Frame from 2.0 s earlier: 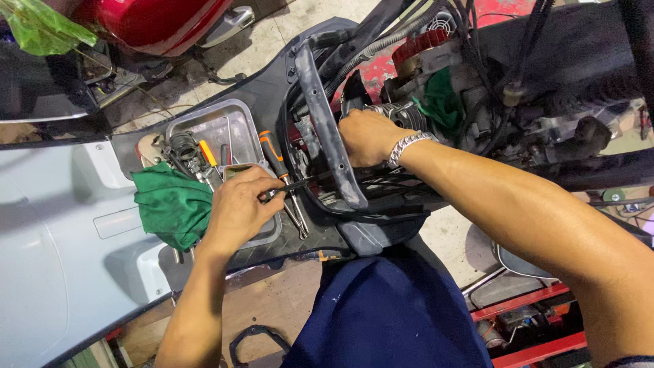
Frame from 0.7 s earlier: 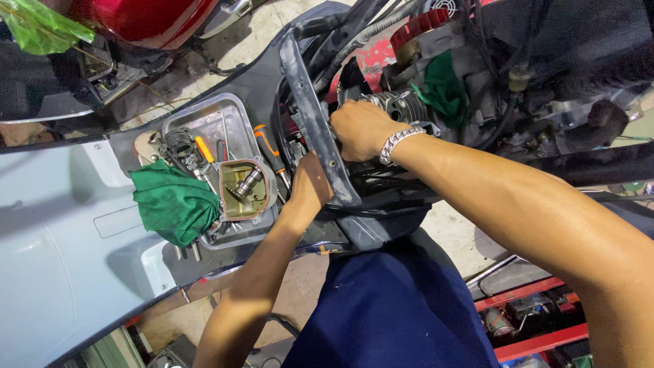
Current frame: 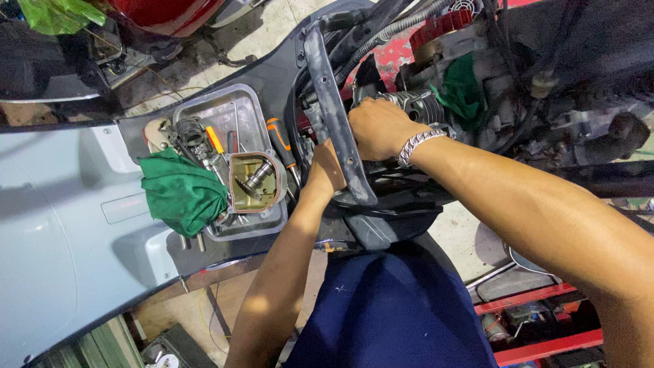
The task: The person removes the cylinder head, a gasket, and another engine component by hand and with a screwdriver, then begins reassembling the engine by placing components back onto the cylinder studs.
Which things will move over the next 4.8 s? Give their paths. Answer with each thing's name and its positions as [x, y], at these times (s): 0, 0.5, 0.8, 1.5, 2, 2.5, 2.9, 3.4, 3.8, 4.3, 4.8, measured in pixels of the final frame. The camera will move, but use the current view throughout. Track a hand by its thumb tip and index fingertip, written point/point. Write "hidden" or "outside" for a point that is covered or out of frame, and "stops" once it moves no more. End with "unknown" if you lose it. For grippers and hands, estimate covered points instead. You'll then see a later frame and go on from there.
silver cylinder head: [392, 112] [392, 112] [392, 112] [392, 112] [392, 112] [392, 112] [392, 112] [392, 112] [392, 112] [390, 129] [381, 140]
long black timing chain guide: hidden hidden hidden hidden [292, 197] [279, 214] [218, 169] [230, 182] stops
left hand: [354, 159]/[352, 149] [352, 157]/[348, 154] [352, 167]/[347, 153] [346, 171]/[344, 163] [273, 211]/[267, 214] [241, 249]/[246, 252] [201, 211]/[207, 211] [326, 196]/[318, 176] [313, 181]/[318, 161] [373, 182]/[364, 156] [402, 147]/[375, 125]
right hand: [352, 151]/[362, 137] [351, 154]/[363, 138] [351, 156]/[362, 138] [340, 156]/[359, 139] [349, 153]/[357, 138] [362, 149]/[358, 133] [356, 157]/[346, 145] [353, 156]/[339, 142] [351, 182]/[344, 162] [353, 169]/[335, 144] [367, 154]/[337, 134]

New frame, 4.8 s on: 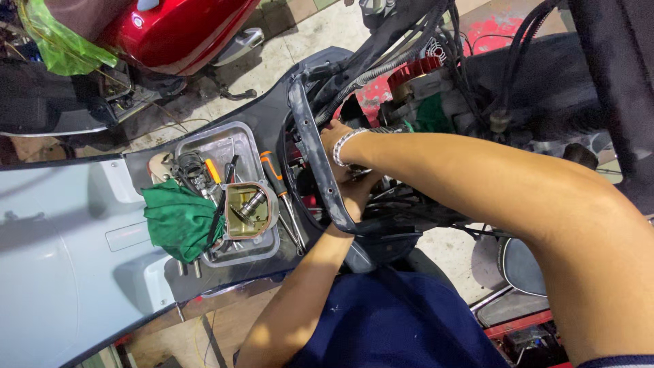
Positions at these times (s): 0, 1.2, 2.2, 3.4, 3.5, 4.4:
silver cylinder head: [363, 164] [371, 152] [372, 162] [371, 162] [370, 161] [364, 163]
left hand: [381, 171]/[357, 150] [371, 173]/[348, 156] [374, 190]/[346, 166] [376, 173]/[346, 157] [375, 173]/[344, 155] [372, 162]/[340, 145]
right hand: [350, 177]/[323, 159] [331, 162]/[332, 158] [322, 184]/[324, 169] [394, 154]/[378, 135] [392, 157]/[375, 136] [379, 159]/[374, 142]

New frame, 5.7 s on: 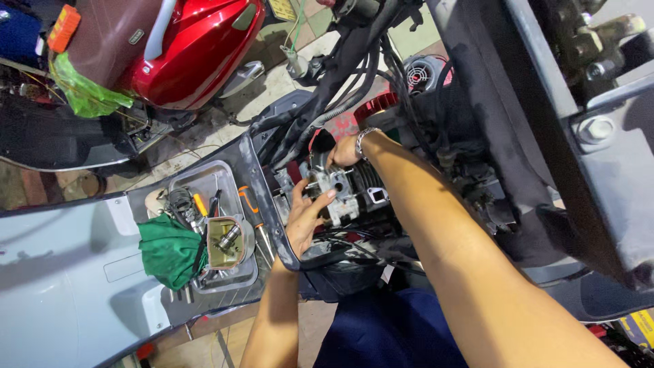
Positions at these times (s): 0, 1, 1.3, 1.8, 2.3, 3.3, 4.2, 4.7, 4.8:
silver cylinder head: [333, 194] [334, 194] [309, 200] [290, 209] [285, 217] [245, 231] [282, 165] [135, 250] [140, 244]
long black timing chain guide: [205, 237] [205, 237] [205, 237] [205, 237] [205, 237] [205, 237] [201, 234] [131, 312] [129, 328]
left hand: [329, 194]/[307, 180] [332, 194]/[311, 179] [306, 203]/[283, 187] [291, 205]/[282, 188] [294, 214]/[260, 193] [281, 237]/[226, 213] [196, 263]/[186, 258] [129, 339]/[123, 334] outside/[107, 366]
right hand: [342, 167]/[328, 169] [362, 196]/[336, 162] [370, 209]/[341, 163] [368, 211]/[344, 163] [369, 212]/[345, 164] [335, 183]/[321, 151] [293, 137]/[316, 95] [159, 239]/[182, 220] [166, 237]/[180, 220]

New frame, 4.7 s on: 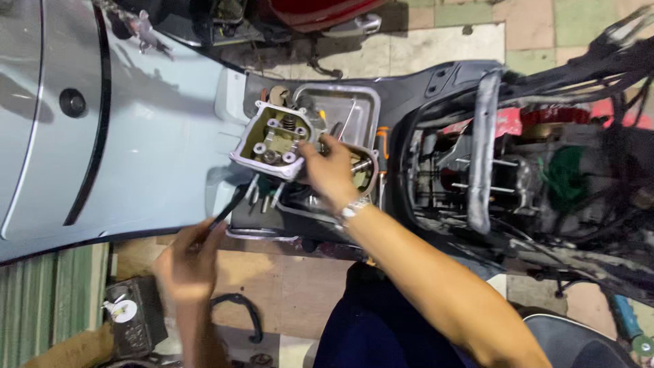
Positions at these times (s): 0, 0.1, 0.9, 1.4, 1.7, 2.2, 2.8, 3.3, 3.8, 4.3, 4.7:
silver cylinder head: [276, 141] [269, 138] [296, 149] stops
long black timing chain guide: [231, 204] [218, 220] [377, 194] [416, 179] [411, 175] [410, 184] [411, 178] [418, 191] hidden hidden hidden
left hand: [221, 232]/[210, 223] [189, 264]/[179, 249] [360, 206]/[357, 191] [403, 184]/[399, 173] [399, 183]/[392, 173] [399, 193]/[393, 183] [399, 184]/[397, 176] [409, 188]/[405, 184] [430, 178]/[427, 176] [426, 176]/[429, 173] [424, 176]/[428, 174]
right hand: [301, 143]/[318, 136] [292, 145]/[305, 135] [545, 235]/[531, 218] [480, 180]/[481, 173] [415, 181]/[414, 173] [414, 205]/[410, 197] [427, 184]/[420, 175] [429, 206]/[422, 194] [454, 184]/[444, 167] [456, 184]/[448, 159] [459, 189]/[450, 157]

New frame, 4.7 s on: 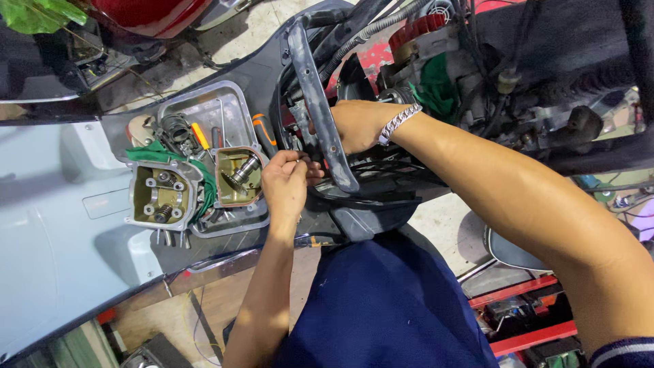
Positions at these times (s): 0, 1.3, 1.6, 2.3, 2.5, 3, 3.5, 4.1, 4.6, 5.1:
long black timing chain guide: hidden hidden hidden hidden hidden hidden hidden hidden [252, 213] [251, 238]
left hand: [303, 160]/[307, 156] [365, 141]/[360, 136] [351, 137]/[352, 132] [347, 141]/[347, 141] [341, 135]/[346, 136] [315, 180]/[317, 178] [339, 156]/[337, 151] [322, 163]/[324, 161] [218, 257]/[210, 256] [234, 300]/[246, 296]
right hand: [332, 161]/[314, 132] [331, 157]/[326, 142] [334, 156]/[328, 141] [332, 159]/[321, 134] [333, 157]/[320, 133] [330, 153]/[323, 137] [330, 154]/[325, 137] [324, 149]/[330, 136] [323, 153]/[317, 143] [329, 127]/[311, 104]

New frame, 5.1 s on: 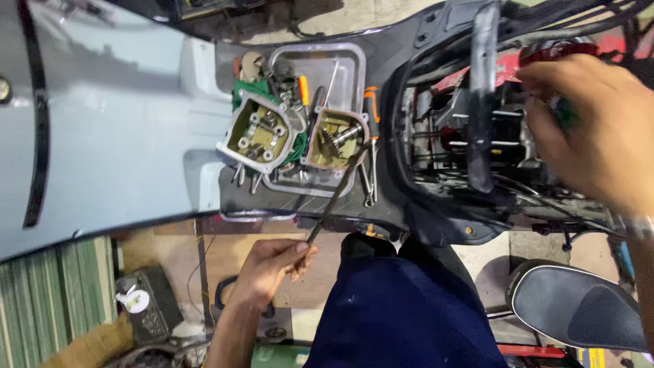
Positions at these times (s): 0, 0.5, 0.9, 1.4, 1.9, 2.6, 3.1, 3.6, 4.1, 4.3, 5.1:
long black timing chain guide: [337, 194] [339, 198] [352, 214] [379, 173] [384, 192] [411, 172] [401, 173] [397, 176] [395, 181] [380, 185] [362, 173]
left hand: [301, 245]/[310, 246] [313, 268]/[315, 260] [335, 278]/[325, 267] [302, 198]/[265, 171] [278, 117]/[240, 78] [369, 239]/[367, 228] [360, 221]/[354, 210] [362, 215]/[359, 205] [371, 210]/[364, 200] [362, 209]/[356, 200] [340, 209]/[333, 200]
right hand: [526, 114]/[519, 85] [362, 255]/[355, 232] [357, 238]/[337, 231] [373, 205]/[367, 198] [383, 223]/[388, 215] [391, 212]/[393, 206] [379, 200]/[375, 199] [538, 230]/[534, 206] [434, 164]/[434, 153] [412, 172]/[413, 163] [424, 171]/[428, 165]

